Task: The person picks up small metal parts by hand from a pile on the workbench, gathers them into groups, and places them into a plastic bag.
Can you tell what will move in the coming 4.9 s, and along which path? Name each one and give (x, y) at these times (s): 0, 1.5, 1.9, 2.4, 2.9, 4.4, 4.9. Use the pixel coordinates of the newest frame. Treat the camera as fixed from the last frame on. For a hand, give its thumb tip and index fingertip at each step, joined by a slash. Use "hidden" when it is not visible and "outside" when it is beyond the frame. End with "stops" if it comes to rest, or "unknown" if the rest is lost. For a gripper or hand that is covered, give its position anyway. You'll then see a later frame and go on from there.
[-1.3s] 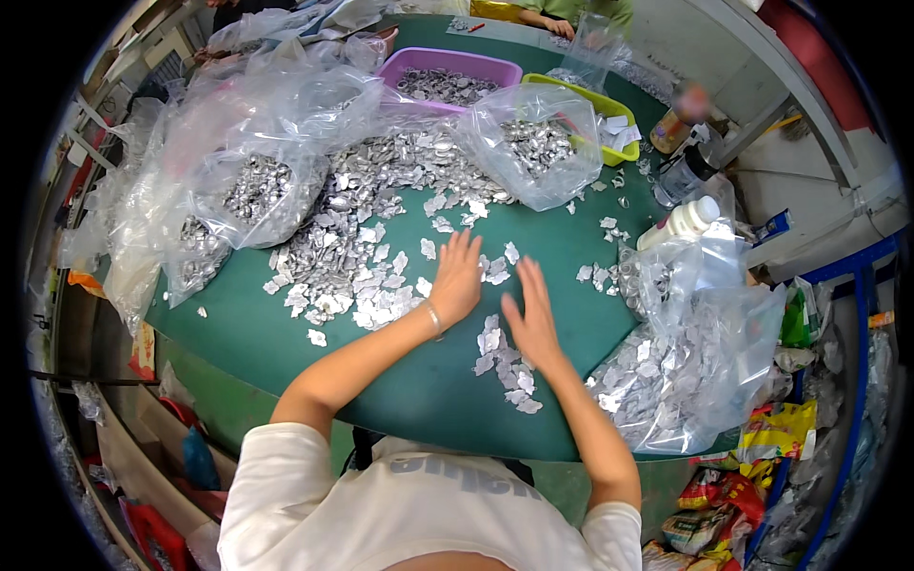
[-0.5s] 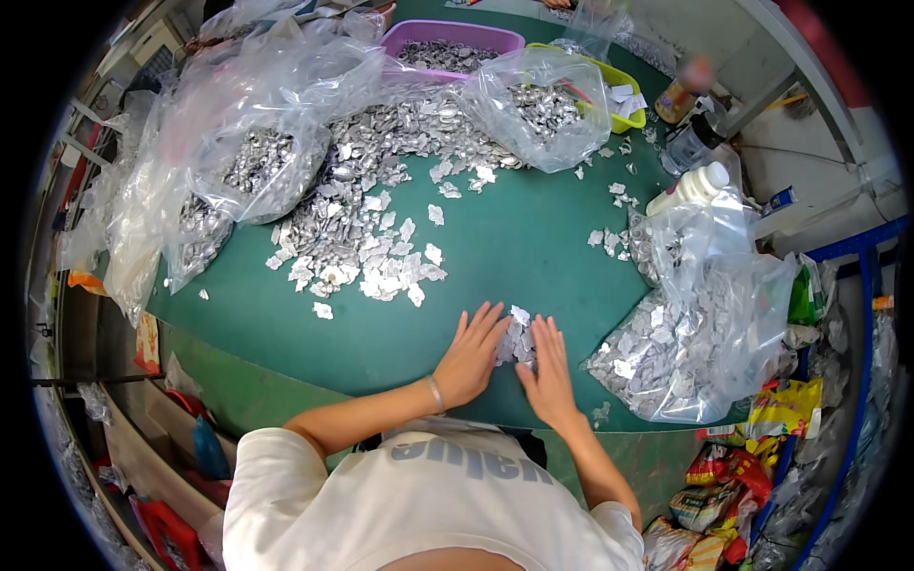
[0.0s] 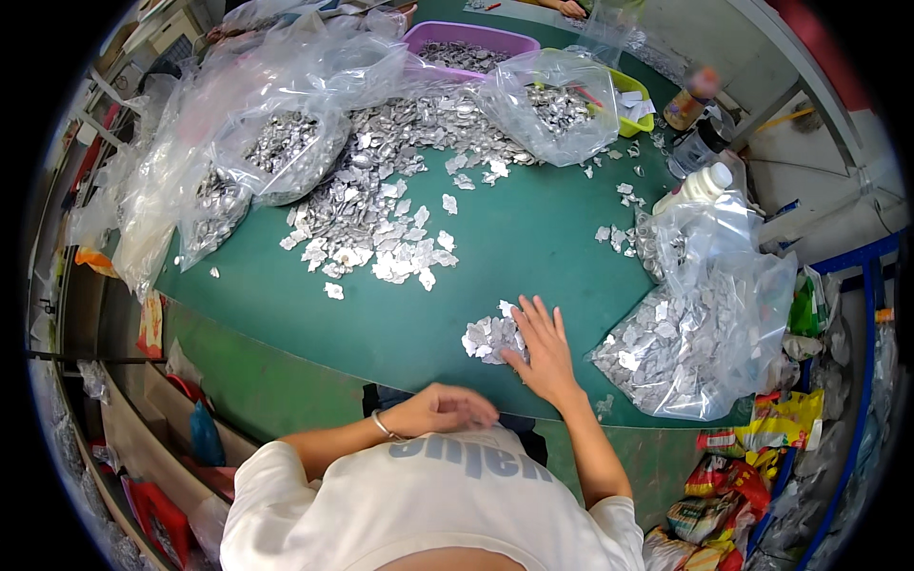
first bunch of flat silver metal pieces: (494, 337) (496, 335) (496, 335) (496, 335) (487, 336) (465, 415) (467, 421)
left hand: (466, 416)/(492, 409) (488, 397)/(496, 414) (483, 399)/(495, 414) (482, 396)/(502, 411) (477, 380)/(507, 408) (477, 385)/(498, 407) (481, 394)/(503, 413)
right hand: (507, 350)/(519, 308) (536, 340)/(531, 333) (489, 426)/(494, 424) (492, 428)/(499, 429) (469, 356)/(466, 325) (478, 369)/(488, 332) (566, 447)/(578, 455)

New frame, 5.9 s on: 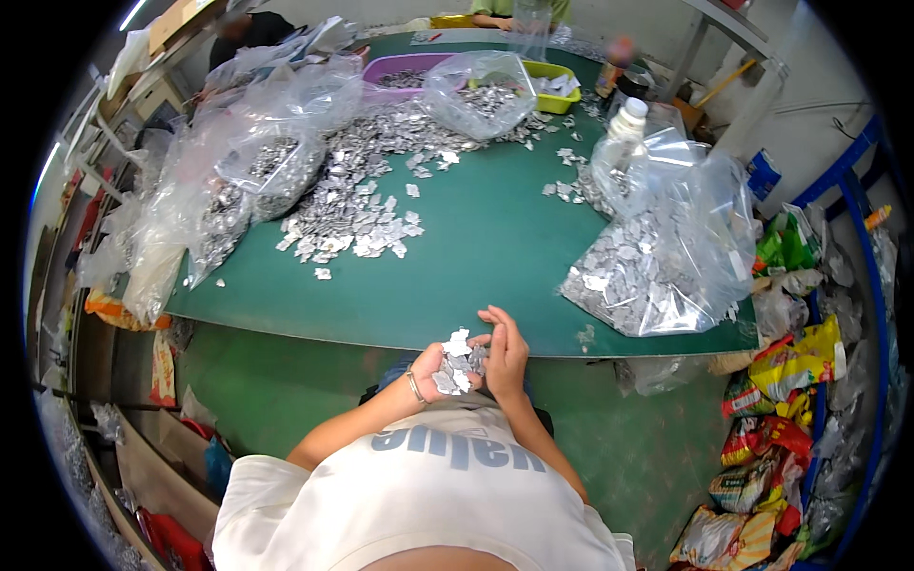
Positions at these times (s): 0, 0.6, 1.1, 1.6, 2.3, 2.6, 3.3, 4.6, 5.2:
first bunch of flat silver metal pieces: (458, 364) (445, 395) (477, 362) (649, 237) (690, 231) hidden hidden hidden hidden
second bunch of flat silver metal pieces: hidden hidden hidden hidden hidden hidden hidden (386, 240) (419, 256)
clear plastic bag of flat metal pieces: (665, 257) (665, 257) (665, 257) (665, 257) (664, 252) (661, 246) (664, 237) stops
left hand: (462, 342)/(480, 336) (454, 361)/(475, 371) (494, 325)/(510, 331) (667, 199)/(688, 206) (692, 189)/(689, 183) (680, 218)/(691, 203) (678, 243)/(654, 181) (360, 267)/(341, 244) (407, 293)/(407, 260)
right hand: (498, 324)/(490, 309) (462, 350)/(466, 334) (495, 339)/(496, 321) (662, 301)/(709, 287) (653, 289)/(657, 283) (667, 282)/(668, 281) (734, 237)/(732, 238) (441, 269)/(434, 243) (436, 266)/(422, 247)

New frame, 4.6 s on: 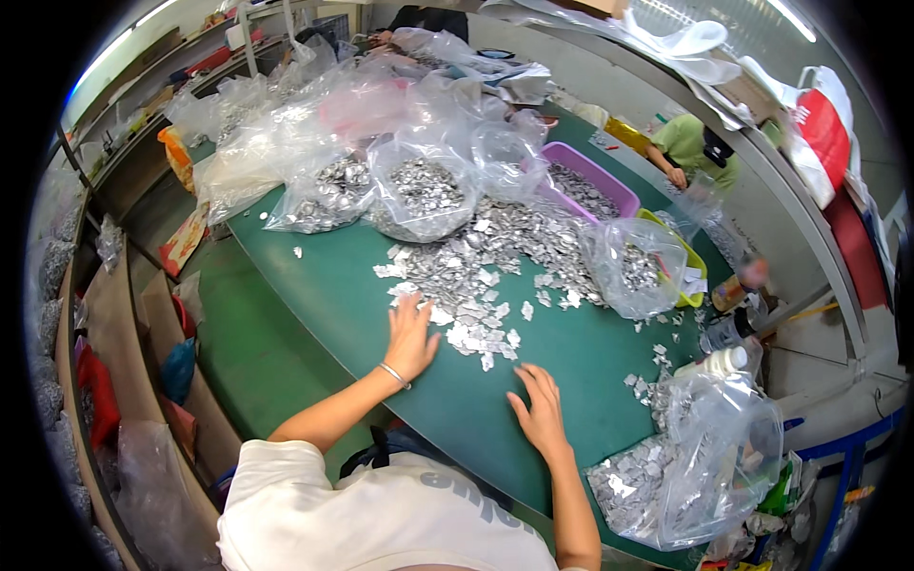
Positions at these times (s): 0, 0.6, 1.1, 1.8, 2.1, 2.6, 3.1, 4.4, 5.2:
second bunch of flat silver metal pieces: (478, 334) (497, 367) (501, 364) (536, 365) (535, 361) (538, 365) (504, 381) (501, 407) (491, 404)
small turtle-shaped metal piece: hidden hidden hidden hidden (493, 373) (563, 422) (577, 422) stops
left hand: (441, 340)/(437, 308) (468, 393)/(487, 368) (444, 381)/(461, 368) (274, 296)/(261, 276) (420, 363)/(430, 337) (471, 391)/(489, 371) (464, 365)/(481, 341) (484, 402)/(511, 383) (442, 477)/(459, 485)
right hand: (512, 396)/(520, 372) (504, 384)/(504, 361) (493, 370)/(501, 350) (509, 392)/(520, 378) (500, 388)/(509, 375) (564, 426)/(575, 416) (500, 379)/(508, 354) (513, 412)/(521, 389) (479, 452)/(499, 414)

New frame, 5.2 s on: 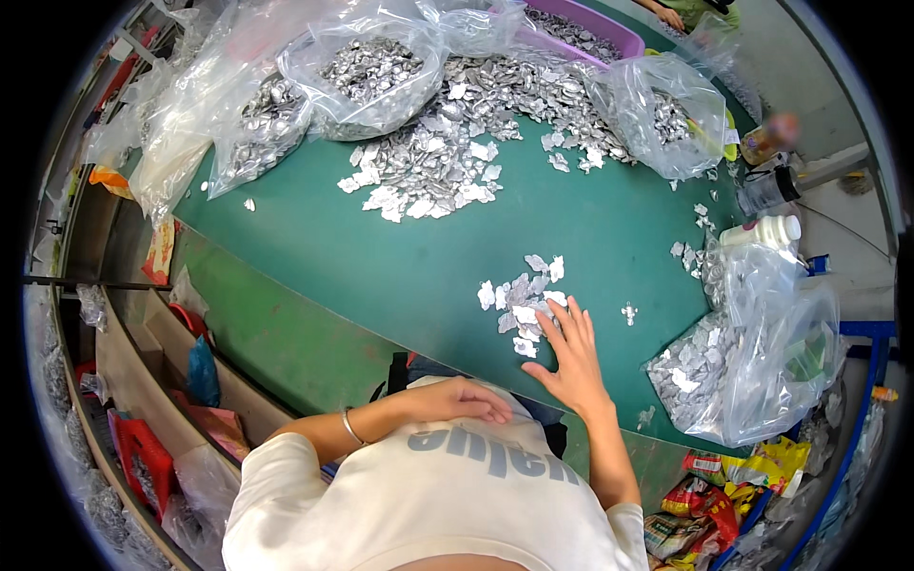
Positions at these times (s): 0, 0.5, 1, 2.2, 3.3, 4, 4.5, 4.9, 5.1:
second bunch of flat silver metal pieces: (524, 303) (519, 309) (524, 292) (471, 399) (449, 388) (571, 364) (768, 369) hidden hidden
left hand: (489, 408)/(509, 410) (493, 355)/(529, 387) (489, 356)/(519, 377) (472, 347)/(502, 363) (456, 372)/(476, 371) (613, 351)/(628, 347) (805, 350)/(796, 338) (690, 354)/(698, 353) (596, 308)/(619, 317)
right hand: (523, 366)/(537, 316) (507, 393)/(517, 351) (485, 420)/(476, 400) (482, 421)/(470, 389) (506, 393)/(502, 383) (568, 376)/(577, 362) (604, 388)/(611, 376) (636, 399)/(671, 377) (565, 317)/(571, 286)

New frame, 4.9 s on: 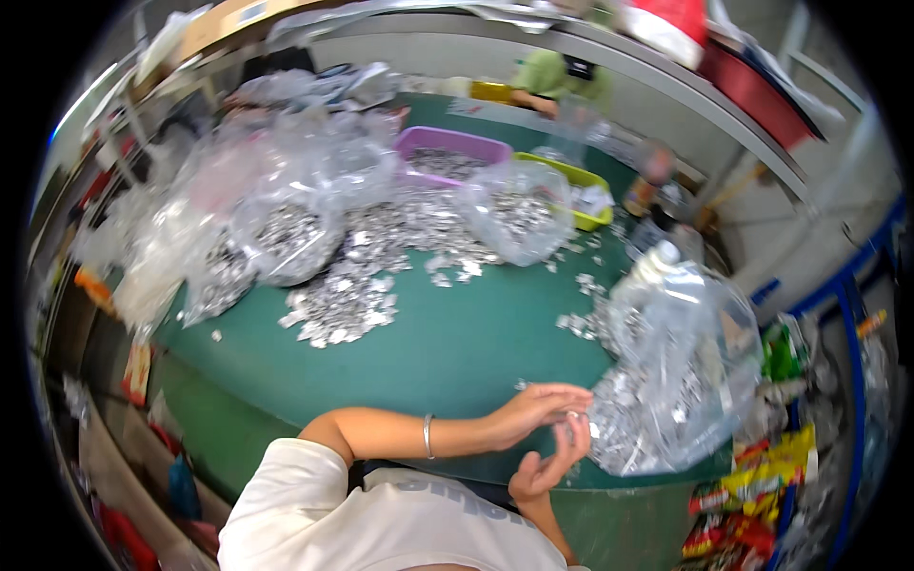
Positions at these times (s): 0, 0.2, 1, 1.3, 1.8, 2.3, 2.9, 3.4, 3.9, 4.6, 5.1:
third bunch of flat silver metal pieces: hidden (334, 315) (355, 327) (406, 344) (407, 359) (405, 370) (413, 388) (422, 414) (425, 419) (424, 419) (426, 411)
left hand: (575, 400)/(593, 399) (480, 387)/(513, 391) (367, 357)/(352, 325) (397, 369)/(401, 343) (389, 376)/(395, 352) (367, 375)/(376, 346) (381, 403)/(395, 378) (395, 442)/(413, 421) (394, 432)/(417, 410) (391, 377)/(409, 350) (424, 376)/(443, 348)
right hand: (530, 451)/(560, 425) (454, 400)/(456, 375) (375, 347)/(369, 317) (444, 348)/(435, 327) (425, 388)/(418, 354) (452, 367)/(448, 350) (439, 399)/(433, 369) (432, 431)/(424, 399) (443, 408)/(442, 380) (437, 400)/(443, 368) (442, 396)/(444, 371)

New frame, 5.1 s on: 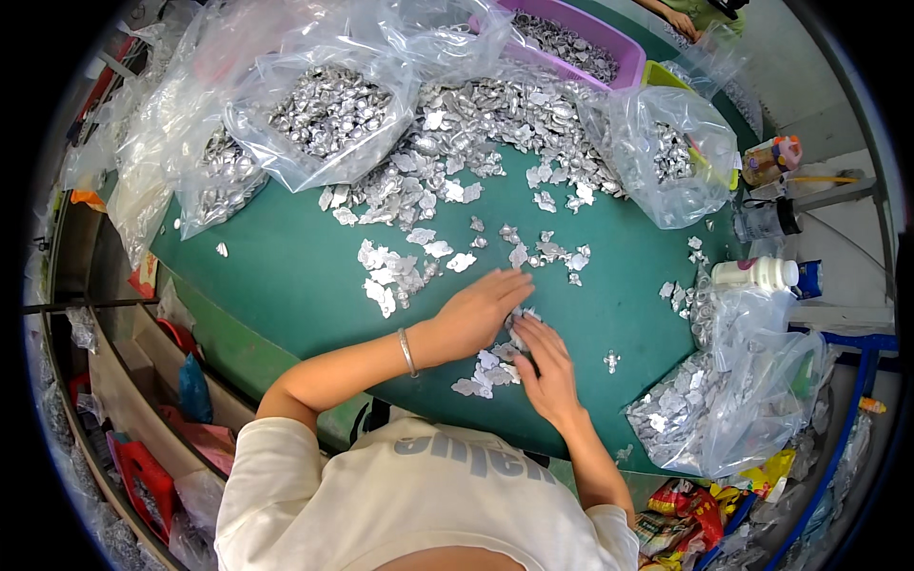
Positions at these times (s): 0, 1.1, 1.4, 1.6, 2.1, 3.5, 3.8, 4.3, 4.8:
third bunch of flat silver metal pieces: (494, 363) (496, 364) (496, 364) (496, 364) (496, 364) (497, 369) (485, 369) (470, 371) (468, 369)
left hand: (497, 317)/(530, 288) (531, 268)/(546, 261) (515, 262)/(520, 254) (508, 278)/(520, 271) (514, 298)/(527, 293) (475, 364)/(500, 339) (433, 432)/(444, 434) (438, 415)/(453, 416) (442, 398)/(459, 399)
right hand: (518, 351)/(526, 319) (558, 293)/(575, 265) (526, 360)/(536, 328) (544, 319)/(550, 289) (539, 273)/(544, 249) (502, 375)/(511, 336) (484, 387)/(503, 335) (483, 366)/(484, 335) (466, 367)/(477, 355)

